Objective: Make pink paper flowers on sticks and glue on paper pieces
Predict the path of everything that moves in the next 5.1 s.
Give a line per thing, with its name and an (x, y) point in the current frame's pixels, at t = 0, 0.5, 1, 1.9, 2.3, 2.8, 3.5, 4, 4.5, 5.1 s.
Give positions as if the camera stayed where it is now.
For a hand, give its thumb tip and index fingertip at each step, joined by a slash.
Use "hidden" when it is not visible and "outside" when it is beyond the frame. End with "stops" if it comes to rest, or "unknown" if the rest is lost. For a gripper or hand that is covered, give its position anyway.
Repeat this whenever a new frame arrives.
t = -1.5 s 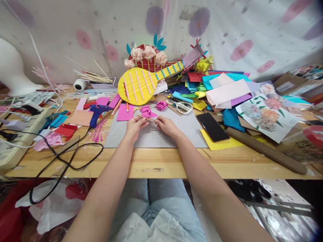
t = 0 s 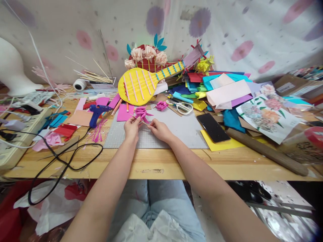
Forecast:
pink paper rose with pointed outer petals: (141, 114) (140, 114) (142, 114) (140, 115) (141, 115) (142, 114) (142, 114) (142, 115) (141, 114) (127, 111)
thin wooden skewer: (142, 121) (143, 121) (144, 120) (144, 120) (145, 119) (145, 119) (145, 119) (145, 119) (145, 120) (155, 115)
left hand: (141, 116)/(139, 118) (141, 113)/(138, 117) (142, 115)/(140, 116) (139, 116)/(138, 117) (138, 116)/(138, 116) (143, 118)/(139, 116) (142, 117)/(140, 116) (142, 117)/(141, 116) (141, 117)/(139, 116) (129, 113)/(128, 113)
right hand: (148, 126)/(149, 128) (147, 126)/(149, 127) (150, 124)/(150, 128) (149, 124)/(151, 127) (149, 125)/(150, 127) (150, 124)/(151, 127) (150, 125)/(152, 128) (150, 125)/(152, 128) (149, 126)/(151, 128) (154, 120)/(157, 122)

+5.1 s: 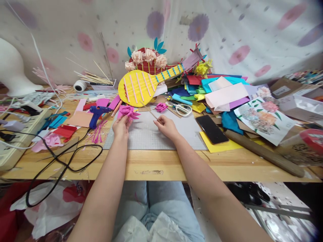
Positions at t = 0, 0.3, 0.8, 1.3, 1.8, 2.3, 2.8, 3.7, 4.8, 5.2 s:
pink paper rose with pointed outer petals: (127, 112) (146, 118) (155, 114) (154, 116) (152, 116) (152, 117) (149, 117) (147, 115) (143, 114) (144, 113)
thin wooden skewer: (154, 117) (153, 117) (156, 113) (152, 114) (153, 114) (153, 116) (150, 117) (145, 119) (144, 122) (143, 122)
left hand: (129, 115)/(128, 114) (145, 121)/(143, 119) (150, 121)/(154, 125) (148, 118)/(151, 123) (147, 119)/(149, 122) (147, 122)/(146, 121) (143, 120)/(143, 119) (144, 120)/(145, 117) (141, 115)/(138, 118) (141, 116)/(139, 117)
right hand: (154, 122)/(156, 123) (151, 123)/(153, 125) (156, 121)/(157, 123) (154, 123)/(155, 125) (153, 124)/(154, 126) (153, 125)/(153, 126) (152, 125)/(153, 127) (152, 123)/(153, 128) (149, 126)/(151, 129) (149, 126)/(151, 130)

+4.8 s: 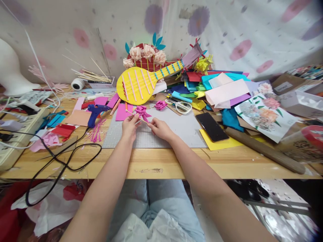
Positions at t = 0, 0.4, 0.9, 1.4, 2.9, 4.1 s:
left hand: (140, 113)/(137, 116) (140, 114)/(138, 115) (139, 112)/(136, 115) (142, 117)/(138, 116) (140, 114)/(139, 115) (138, 116)/(129, 117)

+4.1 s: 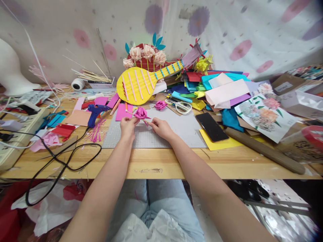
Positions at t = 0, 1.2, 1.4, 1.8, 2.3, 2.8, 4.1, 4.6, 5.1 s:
pink paper rose with pointed outer petals: (141, 114) (139, 116) (140, 115) (127, 113) (148, 117) (152, 112) (150, 114) (153, 113) (153, 112)
thin wooden skewer: (141, 120) (138, 120) (139, 120) (144, 119) (153, 114) (157, 109) (154, 108) (157, 108) (157, 108)
left hand: (138, 117)/(129, 117) (136, 118)/(126, 119) (136, 116)/(127, 117) (125, 115)/(118, 117) (143, 117)/(138, 117) (150, 119)/(149, 119) (152, 123)/(149, 122) (153, 125)/(152, 122) (153, 126)/(151, 122)
right hand: (148, 123)/(150, 127) (147, 125)/(149, 129) (148, 124)/(150, 128) (153, 124)/(156, 126) (152, 121)/(155, 124) (155, 118)/(157, 121) stops

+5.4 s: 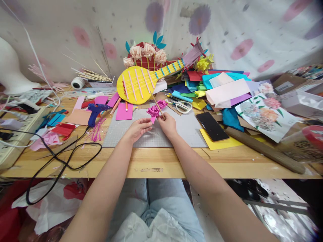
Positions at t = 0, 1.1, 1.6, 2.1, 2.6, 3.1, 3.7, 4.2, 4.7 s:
pink paper rose with pointed outer petals: (154, 112) (145, 112) (144, 114) (145, 112) (142, 112) (143, 112) (145, 113) (144, 112) (142, 111)
thin wooden skewer: (158, 108) (146, 115) (145, 118) (143, 118) (140, 117) (139, 117) (143, 119) (144, 118) (142, 117)
left hand: (152, 124)/(151, 120) (144, 116)/(143, 115) (146, 122)/(145, 117) (145, 118)/(143, 117) (142, 114)/(138, 116) (141, 113)/(137, 117) (140, 113)/(139, 114) (143, 116)/(138, 114) (141, 114)/(135, 114)
right hand: (158, 117)/(160, 120) (151, 119)/(153, 123) (152, 121)/(157, 127) (150, 122)/(154, 129) (148, 124)/(150, 124) (149, 123)/(152, 127) (150, 122)/(151, 128) (149, 122)/(152, 129) (149, 123)/(151, 124)

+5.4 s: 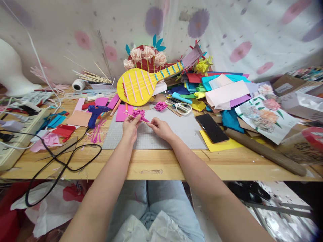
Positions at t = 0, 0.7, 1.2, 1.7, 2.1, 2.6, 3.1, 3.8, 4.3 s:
left hand: (141, 114)/(135, 116) (141, 118)/(132, 115) (140, 117)/(131, 116) (139, 117)/(131, 117) (138, 118)/(131, 118) (139, 119)/(136, 118) (138, 119)/(129, 119) (142, 123)/(132, 118) (143, 122)/(131, 119)

